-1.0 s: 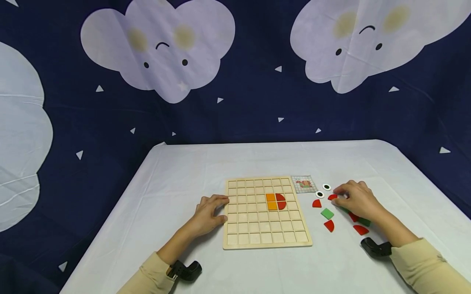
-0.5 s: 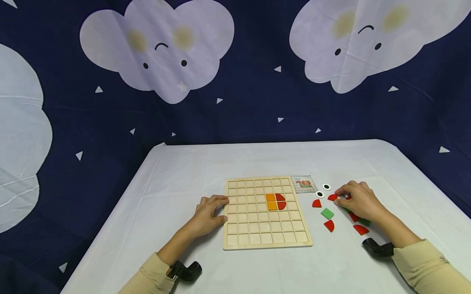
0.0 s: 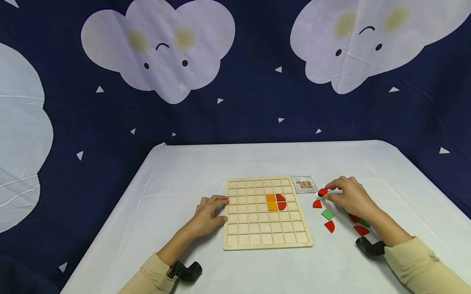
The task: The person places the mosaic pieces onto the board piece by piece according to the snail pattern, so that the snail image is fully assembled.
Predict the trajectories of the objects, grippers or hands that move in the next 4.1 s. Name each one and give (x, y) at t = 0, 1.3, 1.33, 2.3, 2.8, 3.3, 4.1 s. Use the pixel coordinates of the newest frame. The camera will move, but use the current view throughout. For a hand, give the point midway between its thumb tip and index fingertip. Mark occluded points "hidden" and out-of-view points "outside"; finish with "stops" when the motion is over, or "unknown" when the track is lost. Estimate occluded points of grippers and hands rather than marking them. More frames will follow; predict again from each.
red quarter-circle mosaic piece: (322, 192) (260, 194) (260, 194) (262, 198) stops
right hand: (327, 193) (262, 196) (262, 196) (264, 200) (270, 191) (303, 190) (318, 208)

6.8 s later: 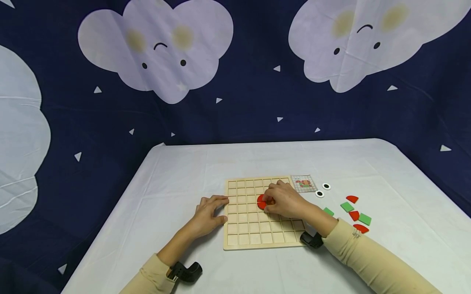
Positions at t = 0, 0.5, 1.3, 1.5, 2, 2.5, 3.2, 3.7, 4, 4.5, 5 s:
green square mosaic piece: (328, 212) (328, 212) (328, 212) (328, 212) (328, 212) (325, 213) (285, 208) (274, 213) stops
right hand: (265, 209) (265, 208) (311, 197) (322, 203) (330, 212) (325, 214) (285, 211) (274, 217) (274, 218) (275, 217) (306, 204)

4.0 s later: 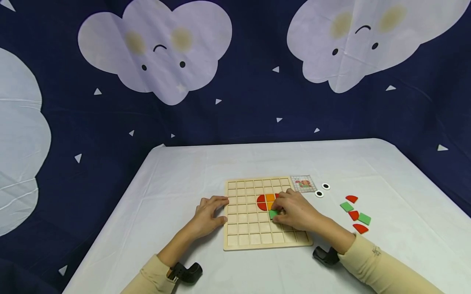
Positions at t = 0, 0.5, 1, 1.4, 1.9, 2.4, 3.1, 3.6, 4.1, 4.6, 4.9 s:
red quarter-circle mosaic piece: (329, 226) (329, 226) (329, 226) (328, 227) (326, 225) (322, 221) (284, 212) stops
right hand: (273, 218) (275, 217) (306, 204) (325, 221) (325, 228) (321, 223) (284, 214) (282, 216) unknown

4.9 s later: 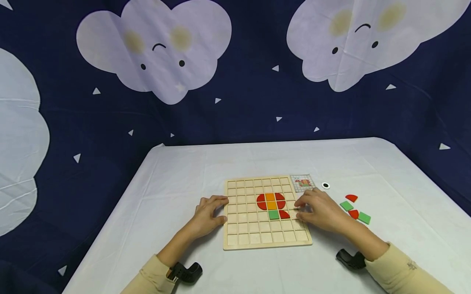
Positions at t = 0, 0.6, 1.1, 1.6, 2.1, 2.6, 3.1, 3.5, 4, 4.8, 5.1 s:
green square mosaic piece: (347, 206) (347, 206) (352, 208) (353, 208) (321, 201) (280, 207) (264, 213) stops
right hand: (298, 212) (334, 205) (348, 209) (353, 210) (322, 204) (280, 210) (263, 216) (262, 217) (263, 218) (312, 212) (344, 219)

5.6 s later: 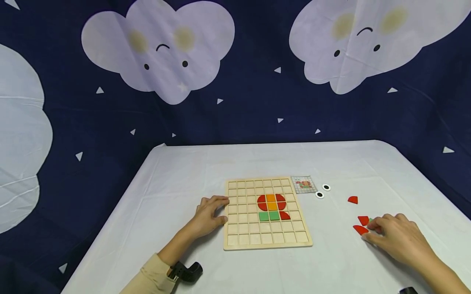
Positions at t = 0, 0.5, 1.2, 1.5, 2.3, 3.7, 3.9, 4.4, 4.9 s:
red quarter-circle mosaic piece: (361, 229) (358, 230) (354, 231) (355, 230) (350, 231) (254, 216) stops
right hand: (367, 233) (358, 233) (359, 235) (362, 235) (353, 236) (257, 220) stops

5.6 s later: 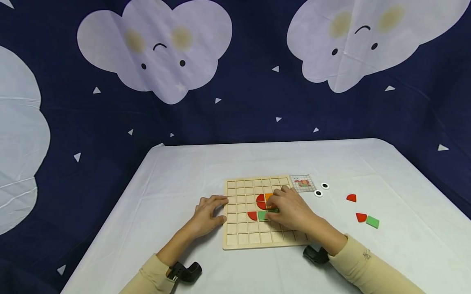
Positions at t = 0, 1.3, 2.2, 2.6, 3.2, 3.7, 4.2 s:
green square mosaic piece: (372, 221) (374, 221) (363, 216) (315, 207) (263, 204) (252, 205) (251, 207)
right hand: (269, 214) (373, 221) (361, 218) (315, 208) (262, 206) (252, 206) (251, 208)

